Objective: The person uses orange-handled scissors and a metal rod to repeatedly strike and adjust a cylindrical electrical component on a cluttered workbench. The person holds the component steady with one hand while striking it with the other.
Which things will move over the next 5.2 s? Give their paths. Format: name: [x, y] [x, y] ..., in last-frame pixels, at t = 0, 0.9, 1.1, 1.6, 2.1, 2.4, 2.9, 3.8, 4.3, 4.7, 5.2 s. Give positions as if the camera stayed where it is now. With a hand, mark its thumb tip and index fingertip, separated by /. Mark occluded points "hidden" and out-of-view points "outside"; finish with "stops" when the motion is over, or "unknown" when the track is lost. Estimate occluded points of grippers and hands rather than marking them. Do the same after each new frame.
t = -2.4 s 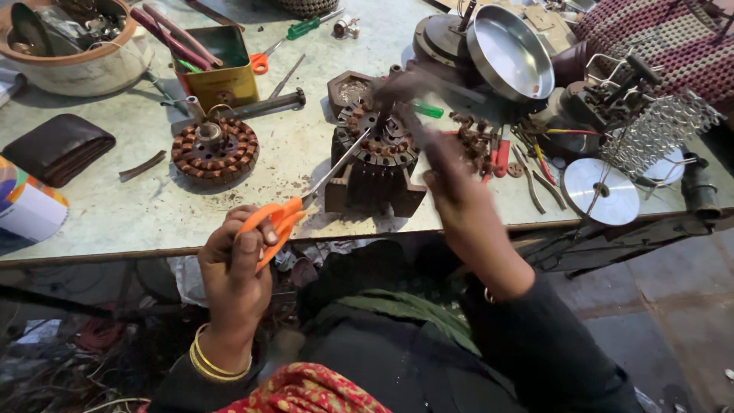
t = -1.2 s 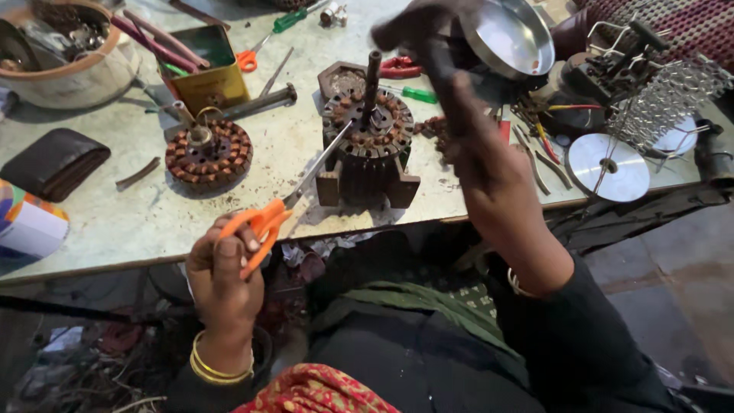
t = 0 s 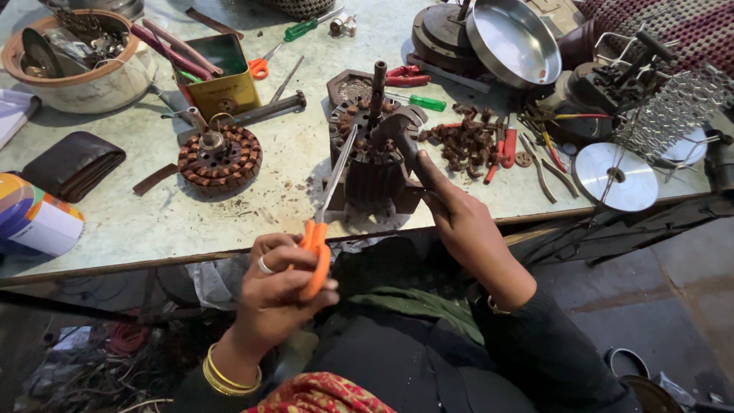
large orange-handled scissors: [318, 227] [264, 203] [271, 198] [272, 198] [268, 227] [294, 236] [303, 240] [311, 235] [297, 229] [328, 230] [273, 205]
metal claw hammer: [415, 158] [413, 160] [414, 160] [414, 162] [414, 159] [411, 158] [413, 156] [445, 118] [405, 130] stops
left hand: [335, 298]/[322, 281] [209, 231]/[210, 214] [204, 222]/[212, 209] [195, 220]/[213, 210] [236, 281]/[234, 263] [284, 311]/[276, 292] [288, 314]/[294, 299] [290, 316]/[298, 298] [288, 296]/[280, 273] [317, 315]/[328, 297] [187, 223]/[204, 211]
right hand: [425, 202]/[424, 153] [423, 202]/[423, 154] [423, 204]/[424, 156] [421, 205]/[423, 157] [423, 201]/[424, 154] [422, 203]/[423, 155] [424, 203]/[425, 155] [443, 161]/[452, 114] [414, 162]/[409, 120] stops

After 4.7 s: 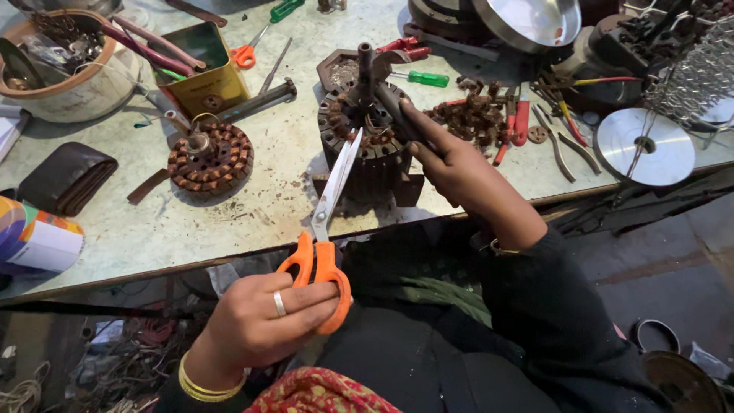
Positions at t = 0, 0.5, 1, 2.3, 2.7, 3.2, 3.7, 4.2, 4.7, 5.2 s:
large orange-handled scissors: [320, 232] [264, 206] [278, 204] [256, 229] [244, 228] [299, 218] [276, 217] [286, 220] [294, 214] [303, 224]
metal claw hammer: [397, 111] [398, 111] [401, 108] [391, 112] [371, 101] [378, 106] [384, 116] [388, 114] stops
left hand: [314, 322]/[323, 304] [175, 232]/[191, 219] [200, 236]/[212, 222] [150, 263]/[174, 250] [289, 198]/[288, 184] [313, 241]/[306, 236] [217, 251]/[240, 238] [215, 257]/[234, 231] [245, 265]/[255, 239] [300, 296]/[305, 269]

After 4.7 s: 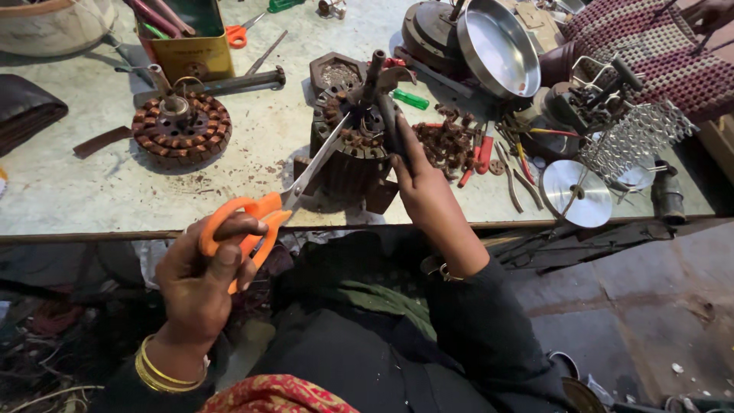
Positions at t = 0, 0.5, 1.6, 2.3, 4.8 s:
large orange-handled scissors: [287, 201] [297, 209] [309, 217] [292, 204] hidden
left hand: [230, 243]/[241, 219] [286, 280]/[294, 254] [314, 284]/[274, 241] [275, 268]/[272, 239] unknown
right hand: [393, 161]/[405, 117] [391, 163]/[402, 118] [390, 165]/[403, 120] [391, 167]/[403, 120] [373, 171]/[397, 110]

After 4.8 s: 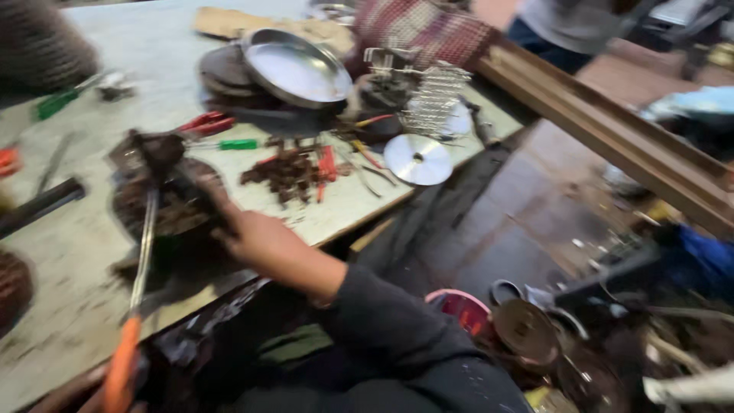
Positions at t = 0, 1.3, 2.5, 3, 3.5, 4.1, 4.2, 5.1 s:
large orange-handled scissors: hidden [75, 310] [95, 302] stops
metal claw hammer: [204, 193] [182, 192] [220, 219] stops
large pink-handled pliers: outside outside outside outside outside outside outside [452, 69]
right hand: [218, 237]/[210, 173] [204, 241]/[208, 167] [246, 231]/[245, 191] [369, 292]/[355, 258] [428, 291]/[414, 275] [428, 290]/[421, 264] [420, 277]/[411, 249] [425, 99]/[419, 108]

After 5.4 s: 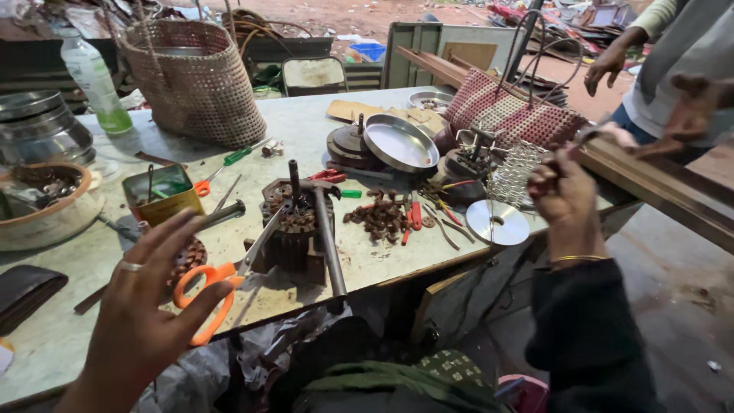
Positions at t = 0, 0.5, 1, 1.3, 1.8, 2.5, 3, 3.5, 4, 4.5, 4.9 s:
metal claw hammer: [327, 232] [327, 232] [327, 232] [327, 232] [337, 202] [326, 189] [320, 198] [316, 204] [311, 211] [314, 210] [317, 202]
large pink-handled pliers: [585, 147] [620, 172] hidden hidden hidden hidden hidden hidden hidden hidden hidden
left hand: [227, 293]/[199, 227] [219, 306]/[173, 264] [209, 296]/[169, 274] [213, 283]/[190, 271] [212, 286]/[190, 273] [218, 295]/[203, 289] [220, 298]/[208, 292] [221, 297]/[208, 291] [220, 300]/[205, 294] [202, 329]/[202, 295] [196, 326]/[197, 294]
right hand: [563, 147]/[560, 150] [645, 140]/[630, 146] [605, 150]/[588, 144] [393, 218]/[367, 227] [342, 228]/[340, 220] [347, 233]/[343, 194] [343, 241]/[335, 203] [340, 241]/[336, 198] [342, 243]/[334, 206] [339, 255]/[326, 215] [344, 232]/[346, 186]

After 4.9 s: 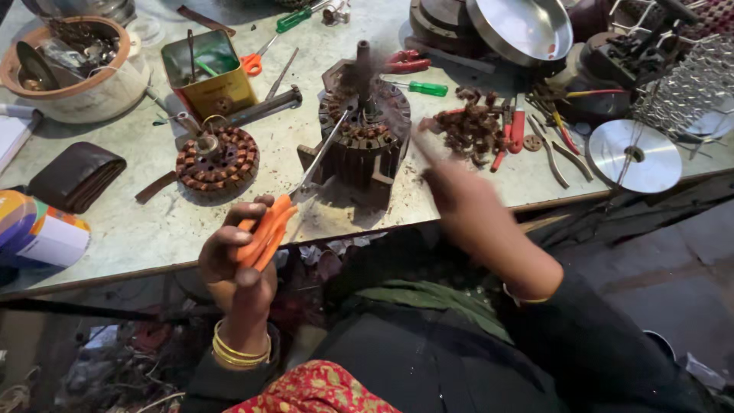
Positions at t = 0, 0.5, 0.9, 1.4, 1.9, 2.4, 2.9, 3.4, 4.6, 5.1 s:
large orange-handled scissors: [290, 197] [287, 201] [287, 203] [276, 201] [273, 203] [273, 201] [270, 198] [262, 199] [252, 212] [254, 213]
metal claw hammer: [401, 128] [386, 133] [448, 102] [420, 92] [412, 108] [384, 118] [381, 130] [394, 147] [417, 145] [421, 145]
left hand: [249, 281]/[249, 236] [244, 282]/[245, 241] [239, 273]/[238, 241] [223, 235]/[208, 230] [235, 234]/[213, 232] [242, 233]/[224, 236] [232, 226]/[211, 225] [203, 223]/[192, 200] [186, 248]/[169, 221] [219, 254]/[192, 235]
right hand: [431, 168]/[443, 103] [408, 193]/[391, 130] [432, 153]/[452, 84] [422, 168]/[426, 112] [436, 178]/[442, 119] [422, 181]/[409, 125] [414, 190]/[400, 140] [411, 201]/[405, 151] [433, 202]/[432, 154] [437, 201]/[438, 154]

